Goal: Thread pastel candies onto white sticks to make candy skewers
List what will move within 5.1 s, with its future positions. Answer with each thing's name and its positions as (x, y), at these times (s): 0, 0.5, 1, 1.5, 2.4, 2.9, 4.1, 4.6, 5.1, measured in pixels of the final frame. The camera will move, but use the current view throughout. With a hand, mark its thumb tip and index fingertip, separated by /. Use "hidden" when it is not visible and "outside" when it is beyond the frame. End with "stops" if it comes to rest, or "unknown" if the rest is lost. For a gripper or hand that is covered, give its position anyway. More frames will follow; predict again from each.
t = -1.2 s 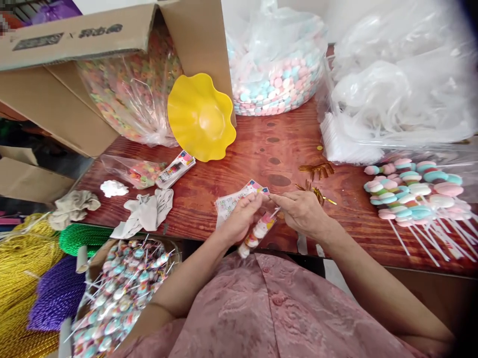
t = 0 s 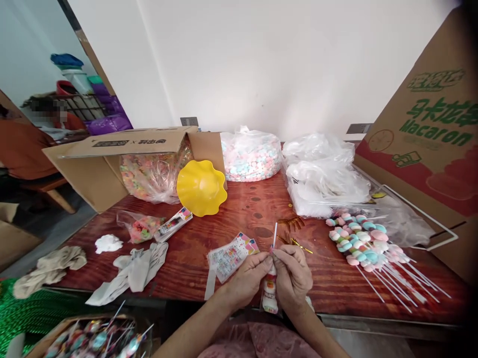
candy skewer in printed wrapper: (270, 286) (258, 305) (274, 278) (249, 262) (257, 253) (255, 253) (249, 252) (265, 272) (234, 270)
gold twist tie: hidden hidden hidden (306, 242) (262, 253) (264, 256) hidden hidden hidden
left hand: (276, 259)/(280, 269) (284, 287)/(272, 305) (287, 272)/(281, 282) (258, 249)/(255, 258) (259, 253)/(259, 264) (260, 246)/(255, 261) (259, 254)/(257, 256) (262, 243)/(258, 224) (232, 279)/(236, 282)
right hand: (276, 257)/(269, 254) (290, 289)/(279, 288) (293, 269)/(288, 277) (312, 244)/(313, 251) (266, 258)/(254, 250) (268, 258)/(270, 251) (271, 266)/(269, 271) (268, 253)/(265, 260) (239, 267)/(240, 278)

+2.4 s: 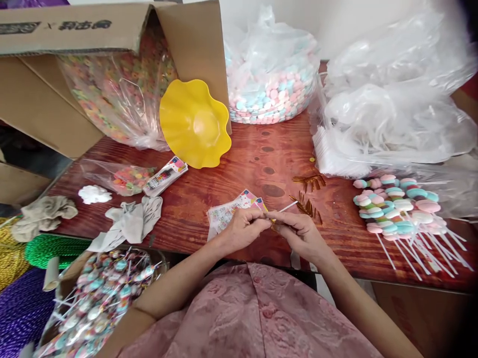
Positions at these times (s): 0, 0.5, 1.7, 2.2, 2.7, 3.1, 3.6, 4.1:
candy skewer in printed wrapper: (266, 220) (264, 221) (257, 221) (276, 250) (237, 241) hidden hidden hidden
left hand: (269, 222)/(267, 232) (272, 215)/(263, 230) (271, 230)/(268, 229) (278, 218)/(273, 188) (234, 251)/(238, 253) (138, 315)/(134, 317) (244, 230)/(247, 223) (240, 221)/(246, 217)
right hand: (277, 227)/(262, 217) (279, 228)/(283, 220) (282, 238)/(278, 240) (283, 228)/(277, 234) (244, 241)/(244, 249) (217, 290)/(203, 288) (312, 252)/(303, 249) (466, 207)/(449, 208)

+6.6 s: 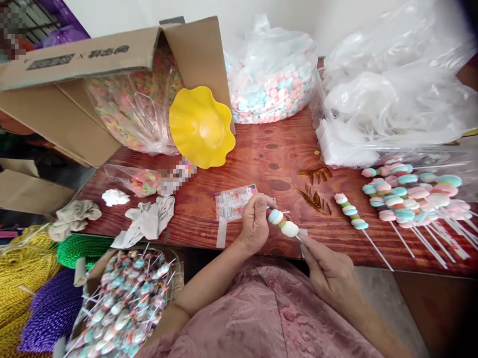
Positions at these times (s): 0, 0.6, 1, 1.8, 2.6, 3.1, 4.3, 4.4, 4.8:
pastel candy skewer with white bottom candy: (279, 220) (294, 227) (295, 218) (293, 214) (283, 215) (271, 207) (259, 214) (260, 214) (265, 210)
clear printed candy wrapper: (236, 197) (236, 197) (236, 197) (242, 194) (242, 200) (239, 203) (245, 206) stops
left hand: (262, 198)/(273, 210) (286, 213)/(291, 222) (283, 210)/(280, 190) (236, 195)/(241, 189) (234, 210)/(237, 214) (240, 211)/(238, 212) (247, 213)/(249, 198) (249, 213)/(249, 202) (244, 212)/(246, 208)
right hand: (305, 250)/(291, 235) (311, 247)/(298, 238) (315, 242)/(308, 235) (312, 238)/(305, 232) (306, 232)/(298, 227) (296, 217)/(288, 214) (295, 221)/(282, 219) (296, 220)/(283, 217) (299, 211)/(291, 213)

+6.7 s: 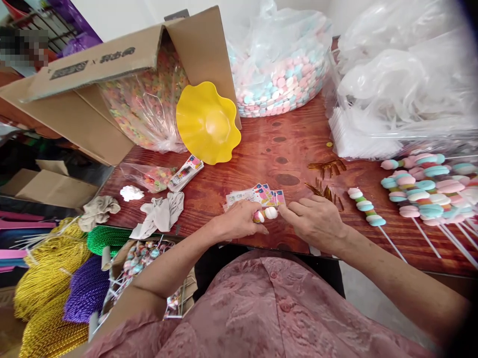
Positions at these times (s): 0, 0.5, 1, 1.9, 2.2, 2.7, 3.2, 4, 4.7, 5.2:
pastel candy skewer with white bottom candy: (260, 215) (260, 220) (254, 214) (256, 212) (262, 210) (252, 234) (272, 223) (257, 255) (275, 227) (282, 225)
clear printed candy wrapper: (257, 215) (259, 219) (251, 214) (255, 212) (262, 210) (254, 232) (272, 221) (257, 255) (275, 227) (282, 225)
left hand: (267, 232)/(262, 221) (260, 226)/(262, 224) (247, 218)/(248, 215) (254, 217)/(253, 212) (264, 217)/(262, 216) (269, 217)/(264, 226) (275, 202)/(276, 215) (291, 241)/(274, 251) (289, 220)/(282, 232) (292, 218)/(284, 231)
right hand: (291, 211)/(282, 211) (282, 223)/(276, 225) (285, 212)/(273, 211) (267, 212)/(265, 215) (280, 213)/(279, 221) (288, 198)/(281, 206) (279, 207)/(275, 209) (294, 234)/(286, 237) (348, 208)/(341, 212) (335, 217)/(333, 222)

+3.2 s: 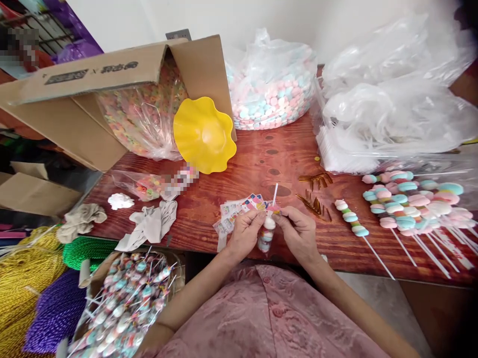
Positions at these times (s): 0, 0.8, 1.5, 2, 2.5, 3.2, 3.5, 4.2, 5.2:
pastel candy skewer with white bottom candy: (267, 234) (252, 266) (269, 238) (277, 236) (264, 234) (269, 227) (272, 231) (252, 265) (279, 226)
clear printed candy wrapper: (267, 232) (252, 266) (269, 238) (277, 236) (264, 234) (269, 227) (272, 231) (254, 265) (279, 224)
gold twist tie: hidden hidden hidden (326, 225) (271, 221) (271, 221) (278, 222) hidden hidden
left hand: (270, 213)/(270, 226) (285, 252)/(269, 262) (284, 231)/(276, 243) (286, 229)/(278, 242) (272, 224)/(264, 238) (277, 226)/(269, 239) (281, 229)/(269, 242) (284, 277)/(277, 278) (272, 207)/(270, 185)
right hand: (273, 218)/(269, 220) (288, 245)/(280, 247) (337, 219)/(331, 223) (325, 228)/(324, 233) (275, 225)/(270, 221) (279, 232)/(276, 233) (278, 237)/(279, 237) (285, 265)/(279, 269) (285, 209)/(278, 212)

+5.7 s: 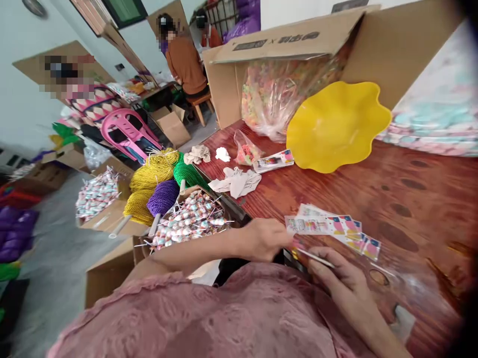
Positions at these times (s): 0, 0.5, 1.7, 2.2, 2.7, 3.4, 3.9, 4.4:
pastel candy skewer with blue bottom candy: outside outside hidden hidden hidden (367, 246) (365, 252) (375, 263)
clear printed candy wrapper: (317, 226) (317, 226) (332, 220) (323, 220) (327, 224) (329, 223) (334, 234) (352, 246)
left hand: (282, 246)/(291, 247) (246, 219)/(247, 220) (323, 229)/(323, 233) (319, 229)/(320, 234) (320, 229)/(320, 232) (326, 228)/(317, 229) (330, 236)/(320, 239) (344, 246)/(337, 247)
right hand: (315, 262)/(312, 265) (395, 297)/(387, 288) unknown

